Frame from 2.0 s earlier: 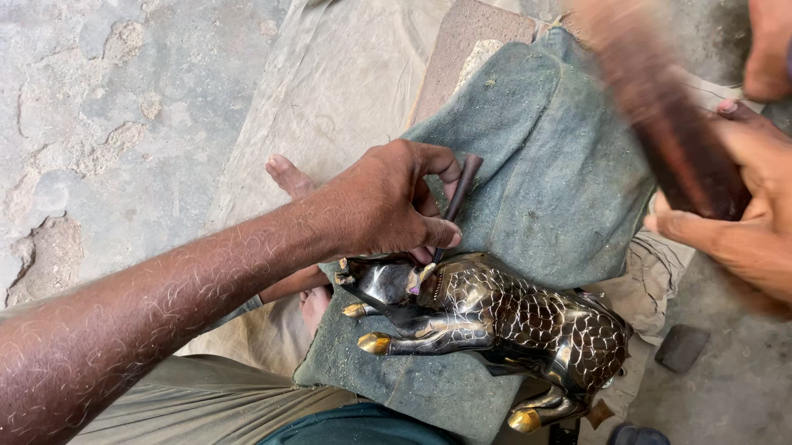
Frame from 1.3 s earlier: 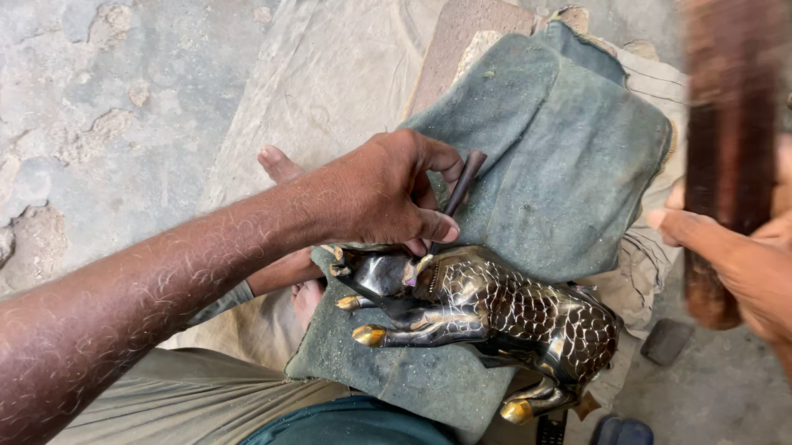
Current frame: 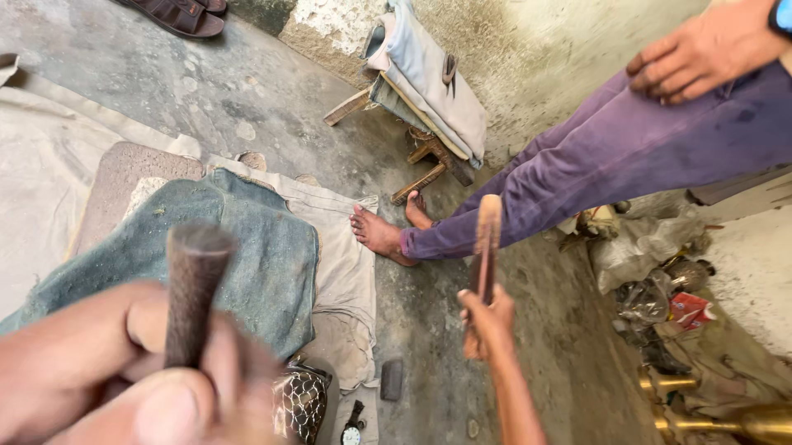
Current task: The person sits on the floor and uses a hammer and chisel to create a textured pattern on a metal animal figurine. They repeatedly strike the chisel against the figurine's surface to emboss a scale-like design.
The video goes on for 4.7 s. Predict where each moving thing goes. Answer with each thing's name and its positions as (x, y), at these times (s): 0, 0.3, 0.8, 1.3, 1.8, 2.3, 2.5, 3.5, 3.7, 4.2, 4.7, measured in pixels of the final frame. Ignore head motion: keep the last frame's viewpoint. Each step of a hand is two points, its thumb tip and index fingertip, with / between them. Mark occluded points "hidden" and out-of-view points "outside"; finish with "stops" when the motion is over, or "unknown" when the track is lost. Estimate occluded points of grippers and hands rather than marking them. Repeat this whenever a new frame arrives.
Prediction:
metal chisel: (188, 315) (411, 180) (514, 328) (354, 357) (369, 381) (357, 376) (274, 374) (223, 385) (213, 384) (188, 287) (169, 330)
flat wooden mallet: (484, 272) (380, 378) (366, 408) outside outside outside (349, 425) (312, 409) (310, 408) (432, 375) (376, 296)
left hand: (222, 363)/(221, 336) (350, 255)/(389, 263) (517, 331)/(539, 366) (358, 343)/(375, 368) (365, 390)/(411, 403) (335, 378)/(374, 387) (265, 376)/(294, 355) (217, 372)/(262, 401) (235, 369)/(272, 380) (186, 334)/(180, 311) (164, 365)/(162, 297)
right hand: (460, 291)/(470, 278) (372, 376)/(375, 363) (580, 359)/(643, 423) (381, 385)/(418, 415) (405, 390)/(453, 424) (361, 391)/(402, 410) (344, 404)/(371, 417) outside/(289, 414) outside/(286, 414) (392, 403)/(405, 368) (364, 372)/(368, 346)

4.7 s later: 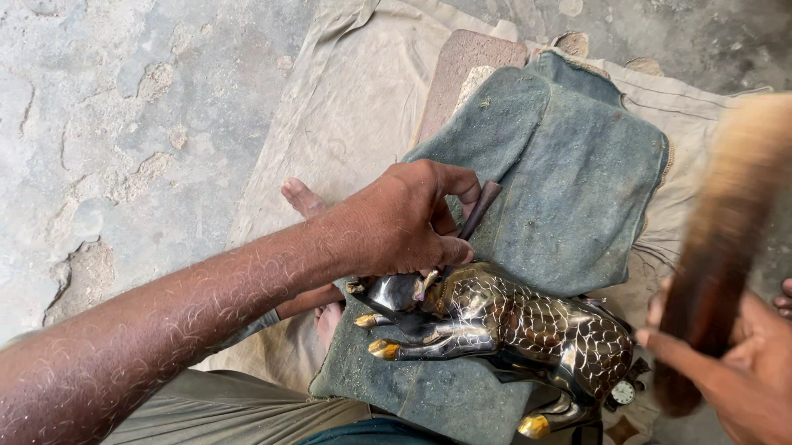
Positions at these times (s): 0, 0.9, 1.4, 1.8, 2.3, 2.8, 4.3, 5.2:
metal chisel: (470, 222) (454, 218) (479, 235) (475, 235) (471, 236) (485, 252) (552, 270) (539, 257)
flat wooden mallet: (720, 247) (640, 167) (702, 229) (626, 235) (688, 224) (624, 282) (752, 403) (643, 323)
left hand: (463, 253)/(468, 191) (450, 260)/(443, 227) (463, 264)/(488, 217) (463, 262)/(479, 228) (456, 264)/(467, 232) (460, 281)/(489, 234) (512, 262)/(565, 260) (490, 267)/(500, 261)
right hand: (663, 335)/(680, 308) (636, 270)/(628, 213) (645, 321)/(650, 296) (640, 324)/(649, 285) (638, 338)/(649, 303) (654, 372)/(662, 390) (643, 441)/(683, 408) (618, 420)/(638, 376)

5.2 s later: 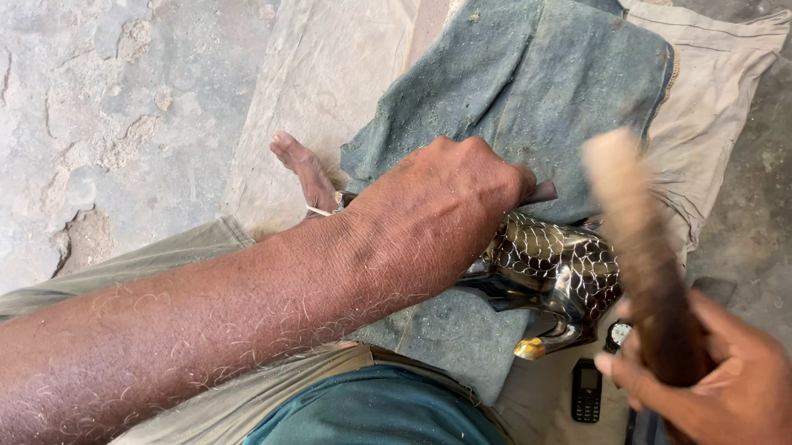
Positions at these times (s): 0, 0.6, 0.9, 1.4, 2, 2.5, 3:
metal chisel: (535, 194) (537, 207) (543, 202) (596, 296) (578, 302) (579, 295) (572, 293)
flat wooden mallet: (643, 266) (737, 369) (753, 369) (733, 425) (739, 377) (789, 381) (757, 378)
left hand: (485, 208)/(495, 202) (491, 211)/(539, 186) (527, 243)/(562, 188) (555, 258)/(606, 265) (538, 255)/(597, 264) (537, 267)/(616, 270) (531, 251)/(608, 262)
right hand: (617, 360)/(637, 318) (640, 379)/(641, 327) (666, 384)/(697, 357) (593, 398)/(635, 390) (634, 388)/(668, 391) (662, 404)/(703, 388) (675, 401)/(719, 384)

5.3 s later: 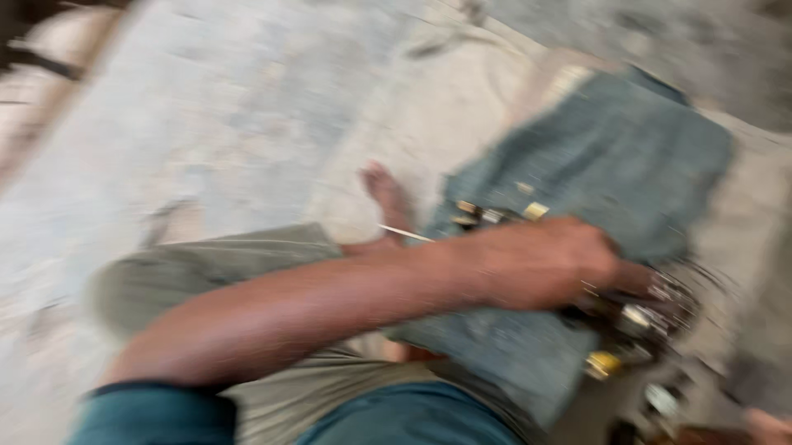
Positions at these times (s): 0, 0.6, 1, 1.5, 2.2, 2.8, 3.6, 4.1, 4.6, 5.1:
metal chisel: (613, 293) (609, 298) (618, 312) (609, 312) (608, 307) (602, 324) (601, 312) (598, 312) (623, 266) (627, 286)
flat wooden mallet: hidden outside outside (758, 424) (766, 428) outside outside outside outside outside
left hand: (583, 284)/(645, 281) (580, 302)/(647, 287) (569, 279)/(647, 296) (566, 274)/(642, 286) (577, 299)/(644, 291) (566, 320)/(644, 312) (567, 326)/(643, 304) (567, 322)/(635, 307) (607, 289)/(661, 247) (592, 277)/(667, 263)
right hand: (719, 410)/(754, 401) outside/(782, 443) outside outside/(678, 444) (670, 442)/(698, 435) outside outside outside/(736, 432) outside (789, 434)/outside

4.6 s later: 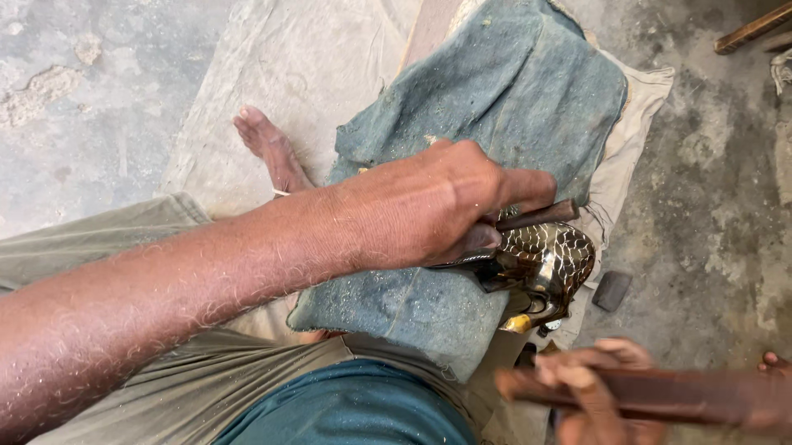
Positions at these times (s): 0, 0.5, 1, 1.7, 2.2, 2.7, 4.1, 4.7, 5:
metal chisel: (526, 219) (529, 237) (527, 247) (524, 242) (526, 248) (526, 253) (532, 253) (508, 267) (510, 259)
flat wooden mallet: (656, 396) (709, 333) (721, 341) (715, 308) (718, 338) (722, 349) (710, 395) (629, 323) (624, 324)
left hand: (512, 242)/(559, 196) (498, 231)/(563, 211) (497, 240)/(566, 227) (498, 263)/(561, 229) (491, 276)/(561, 233) (489, 276)/(562, 232) (494, 277)/(564, 229) (481, 277)/(549, 254) (479, 270)/(546, 249)
right hand: (582, 369)/(600, 353) (636, 330)/(670, 307) (634, 329)/(659, 313) (637, 342)/(659, 316) (620, 342)/(641, 316) (623, 349)/(645, 334) (597, 378)/(625, 363) (600, 369)/(617, 358) (573, 376)/(596, 359)

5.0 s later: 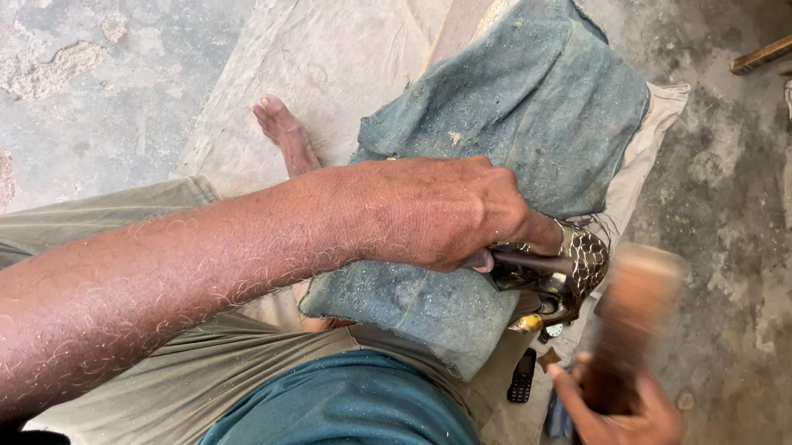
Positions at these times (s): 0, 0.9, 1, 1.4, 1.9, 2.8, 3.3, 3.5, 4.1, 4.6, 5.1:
metal chisel: (522, 260) (523, 267) (521, 272) (519, 266) (548, 170) (516, 202) (520, 203) (519, 204) (522, 216) (530, 229) (536, 234)
flat wooden mallet: (625, 334) (690, 407) (684, 345) (688, 415) (558, 408) (691, 285) (599, 274) (671, 342) (609, 297) (615, 302) (653, 320)
left hand: (492, 269)/(559, 251) (488, 281)/(562, 261) (486, 282)/(564, 264) (476, 281)/(544, 263) (535, 203)/(577, 156) (489, 233)/(520, 196) (494, 233)/(523, 201) (491, 233)/(525, 196) (493, 244)/(535, 205) (505, 253)/(551, 215) (510, 259)/(555, 224)
right hand: (572, 382)/(596, 366) (589, 370)/(603, 374) (586, 378)/(606, 375) (592, 378)/(601, 388) (525, 387)/(527, 368) (603, 333)/(628, 309) (592, 345)/(601, 310) (609, 331)/(629, 331) (625, 352)/(624, 345) (621, 362)/(629, 340) (624, 383)/(645, 365)

